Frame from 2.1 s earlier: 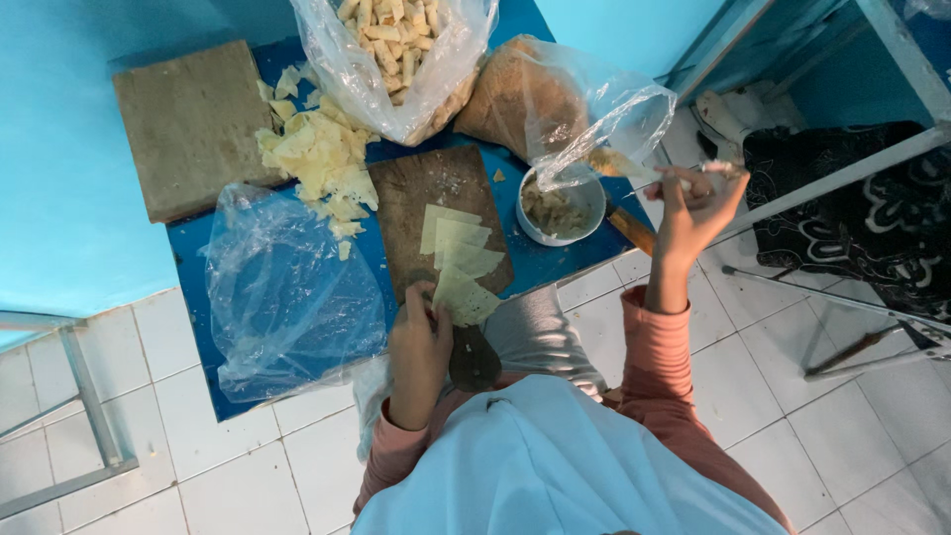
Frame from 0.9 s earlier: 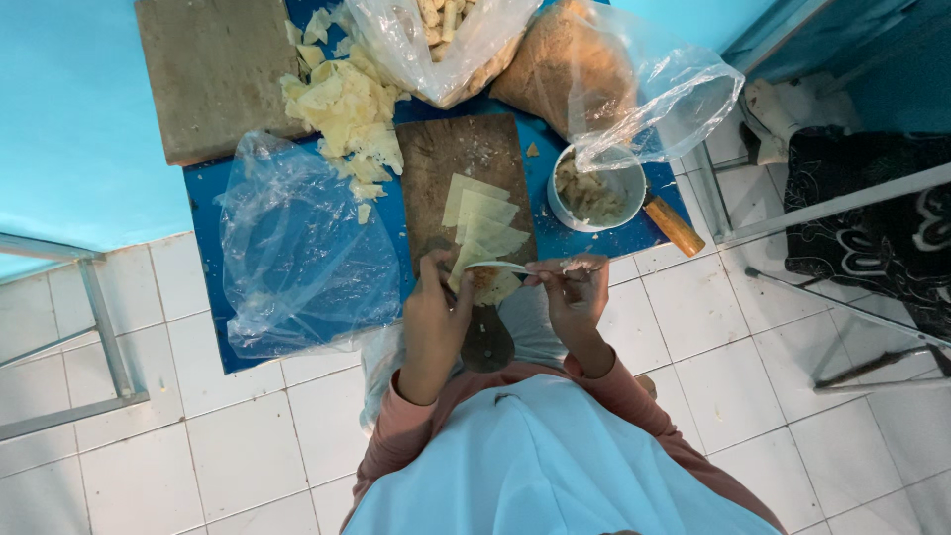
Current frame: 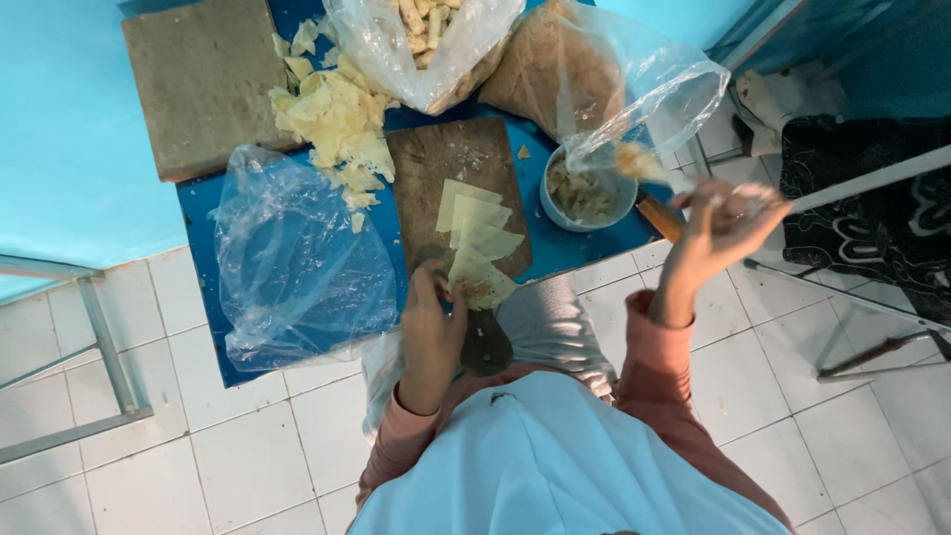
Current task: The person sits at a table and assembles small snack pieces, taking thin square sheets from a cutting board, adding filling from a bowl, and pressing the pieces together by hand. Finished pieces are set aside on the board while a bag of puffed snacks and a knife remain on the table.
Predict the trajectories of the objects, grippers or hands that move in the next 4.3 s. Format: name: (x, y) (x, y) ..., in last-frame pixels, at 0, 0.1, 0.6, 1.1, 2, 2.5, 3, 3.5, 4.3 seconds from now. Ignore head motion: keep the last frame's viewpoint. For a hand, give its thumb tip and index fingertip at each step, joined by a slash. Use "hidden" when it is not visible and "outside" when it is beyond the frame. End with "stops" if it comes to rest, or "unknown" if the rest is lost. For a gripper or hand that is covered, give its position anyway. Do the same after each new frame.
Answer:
white plastic spoon: (658, 171) (668, 140) (652, 133) stops
thin pale pastry wrapper: (480, 281) (481, 282) (482, 282) (480, 282) (475, 283) (471, 277) (468, 278) (471, 270) (468, 257)
left hand: (454, 287)/(438, 262) (455, 284)/(442, 264) (452, 291)/(457, 281) (462, 297)/(465, 283) (460, 297)/(463, 283) (460, 300)/(462, 283) (459, 292)/(463, 283) (465, 287)/(466, 276) (453, 271)/(456, 259)
right hand: (712, 181)/(744, 187) (715, 150)/(755, 143) (510, 290)/(534, 256) (500, 296)/(531, 257) (483, 315)/(492, 279) (483, 295)/(486, 273) (481, 289)/(480, 268) (482, 281)/(480, 252) (482, 261)/(475, 245)

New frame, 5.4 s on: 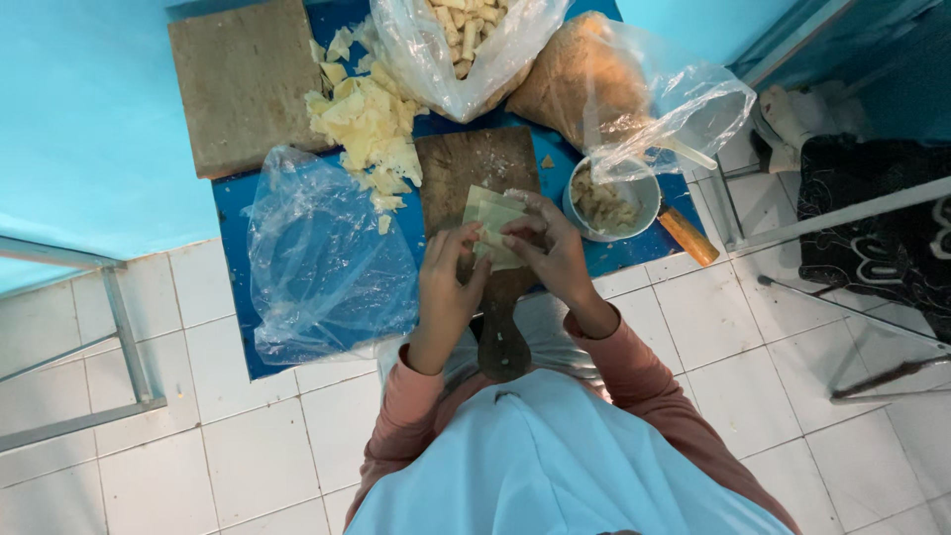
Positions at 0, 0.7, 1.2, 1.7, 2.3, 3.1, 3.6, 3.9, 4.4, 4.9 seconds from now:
thin pale pastry wrapper: (492, 239) (517, 47) (502, 8) outside (496, 266) (500, 265) hidden hidden hidden hidden
left hand: (489, 259)/(479, 228) (490, 263)/(471, 228) (484, 269)/(470, 238) (471, 274)/(462, 249) (485, 276)/(487, 262) (485, 279)/(491, 262) (492, 274)/(491, 263) (486, 263)/(486, 252) stops
right hand: (507, 242)/(515, 196) (546, 79)/(551, 4) outside outside (506, 267)/(507, 237) (511, 277)/(511, 255) (506, 278)/(510, 252) (508, 266)/(507, 237) (504, 266)/(505, 239) (504, 260)/(500, 233)

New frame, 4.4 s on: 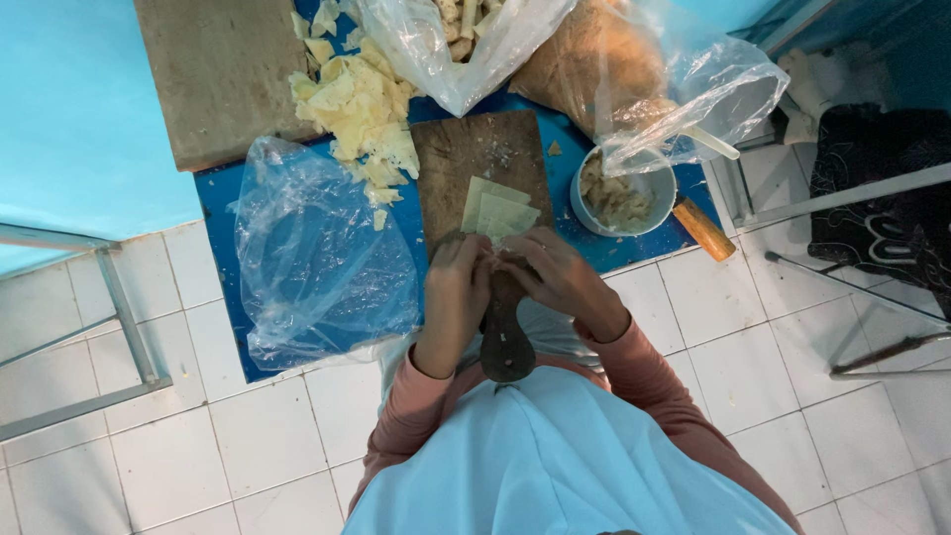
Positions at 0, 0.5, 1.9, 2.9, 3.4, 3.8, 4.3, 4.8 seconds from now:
thin pale pastry wrapper: (495, 250) (494, 247) (503, 250) (496, 273) (503, 269) (510, 279) (499, 287) (498, 292)
left hand: (484, 261)/(486, 248) (483, 265)/(490, 253) (502, 269)/(488, 234) (495, 289)/(490, 269) (504, 280)/(504, 265) (506, 293)/(507, 273) (495, 301)/(497, 286) (496, 304)/(496, 286)
right hand: (507, 269)/(508, 243) (507, 263)/(503, 236) (525, 249)/(542, 203) (506, 296)/(523, 233) (610, 245)/(621, 224) (558, 320)/(548, 277) (540, 300)/(515, 291) (545, 318)/(515, 304)

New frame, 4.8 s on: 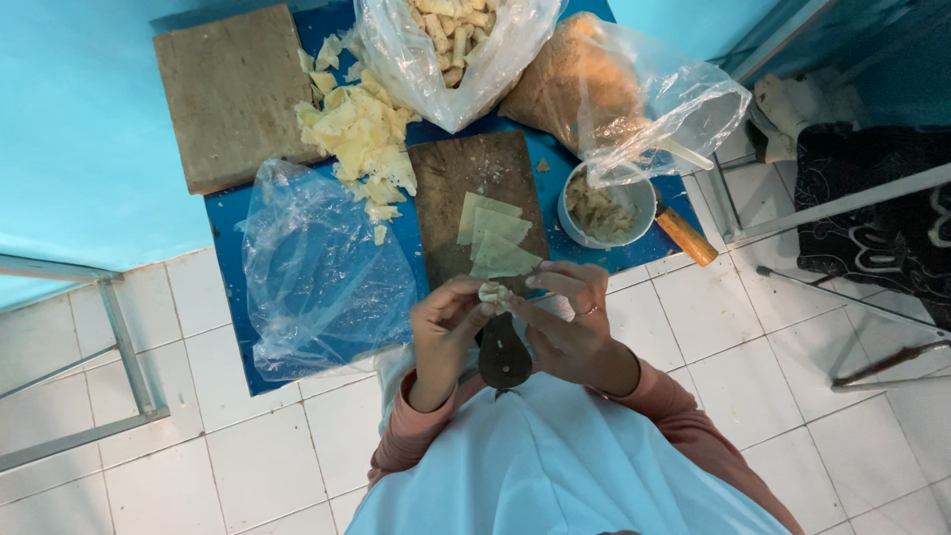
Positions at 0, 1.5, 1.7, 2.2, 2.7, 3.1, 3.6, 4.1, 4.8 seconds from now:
white plastic spoon: (678, 152) (678, 152) (678, 152) (679, 143) (681, 135) (670, 137) (684, 150) (576, 250) (519, 278)
thin pale pastry wrapper: (493, 294) (503, 312) (516, 270) hidden hidden hidden hidden hidden hidden
left hand: (492, 305)/(491, 288) (508, 326)/(487, 296) (489, 310)/(467, 282) (483, 275)/(464, 256) (493, 269)/(483, 270) (490, 269)/(483, 262) (489, 278)/(484, 267) (483, 284)/(480, 268) (478, 277)/(475, 266)
right hand: (538, 316)/(510, 300) (513, 324)/(551, 304) (533, 280)/(538, 248) (627, 147)/(647, 91) (680, 147)/(689, 122) (693, 131)/(707, 106) (691, 146)/(719, 121) (603, 249)/(619, 222) (551, 292)/(548, 285)

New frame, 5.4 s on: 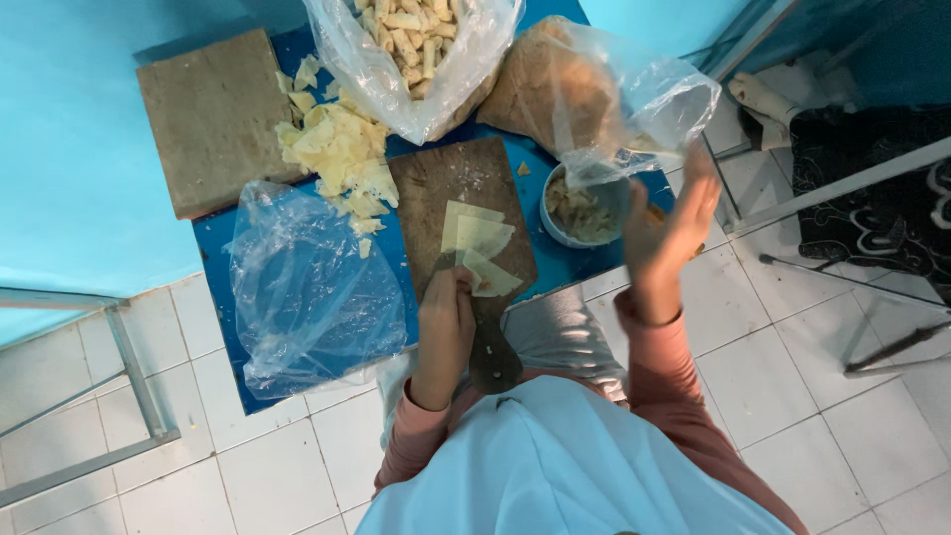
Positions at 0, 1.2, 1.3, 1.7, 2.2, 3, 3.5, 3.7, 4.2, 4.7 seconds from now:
thin pale pastry wrapper: (489, 276) (478, 263) (477, 267) (470, 269) (473, 266) (469, 258) (469, 255) (466, 253) (472, 257) outside
left hand: (459, 287)/(467, 276) (471, 293)/(470, 282) (468, 295)/(467, 283) (471, 303)/(470, 287) (463, 287)/(465, 275) (461, 279)/(463, 275) (457, 267)/(457, 261) (451, 254)/(448, 249) (475, 267)/(456, 241) (466, 272)/(450, 253)
right hand: (637, 182)/(686, 156) (487, 290)/(490, 256) (487, 298)/(492, 260) (486, 291)/(477, 263) (491, 279)/(484, 248) (482, 278)/(470, 252) (482, 267)/(463, 242) (482, 266)/(464, 239) (488, 256)/(488, 215) (545, 144)/(558, 43)

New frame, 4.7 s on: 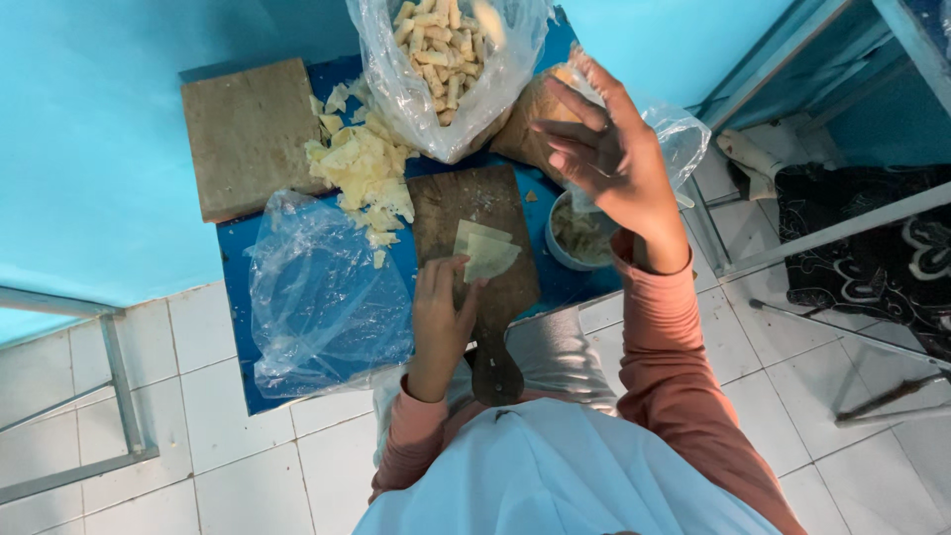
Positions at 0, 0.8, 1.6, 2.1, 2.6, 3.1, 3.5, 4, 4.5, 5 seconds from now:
white plastic spoon: (678, 195) (654, 186) (631, 175) (660, 178) (573, 260) (500, 277) (500, 278) (499, 279) (515, 270) (643, 177)
thin pale pastry wrapper: (490, 257) (490, 257) (489, 259) (500, 256) (496, 275) (487, 288) stops
left hand: (479, 280)/(466, 260) (475, 273)/(467, 269) (478, 281)/(467, 259) (492, 260)/(488, 241) (480, 284)/(468, 262) (468, 292)/(459, 271) (480, 286)/(459, 262) (482, 287)/(457, 257) (471, 289)/(457, 260) (470, 290)/(459, 264)
right hand: (562, 161)/(578, 75) (660, 188)/(666, 164) (622, 159)/(646, 119) (678, 171)/(715, 159) (607, 260)/(639, 245) (530, 280)/(548, 269) (531, 281)/(549, 273) (529, 285)/(546, 277) (546, 274)/(564, 266) (663, 181)/(686, 152)

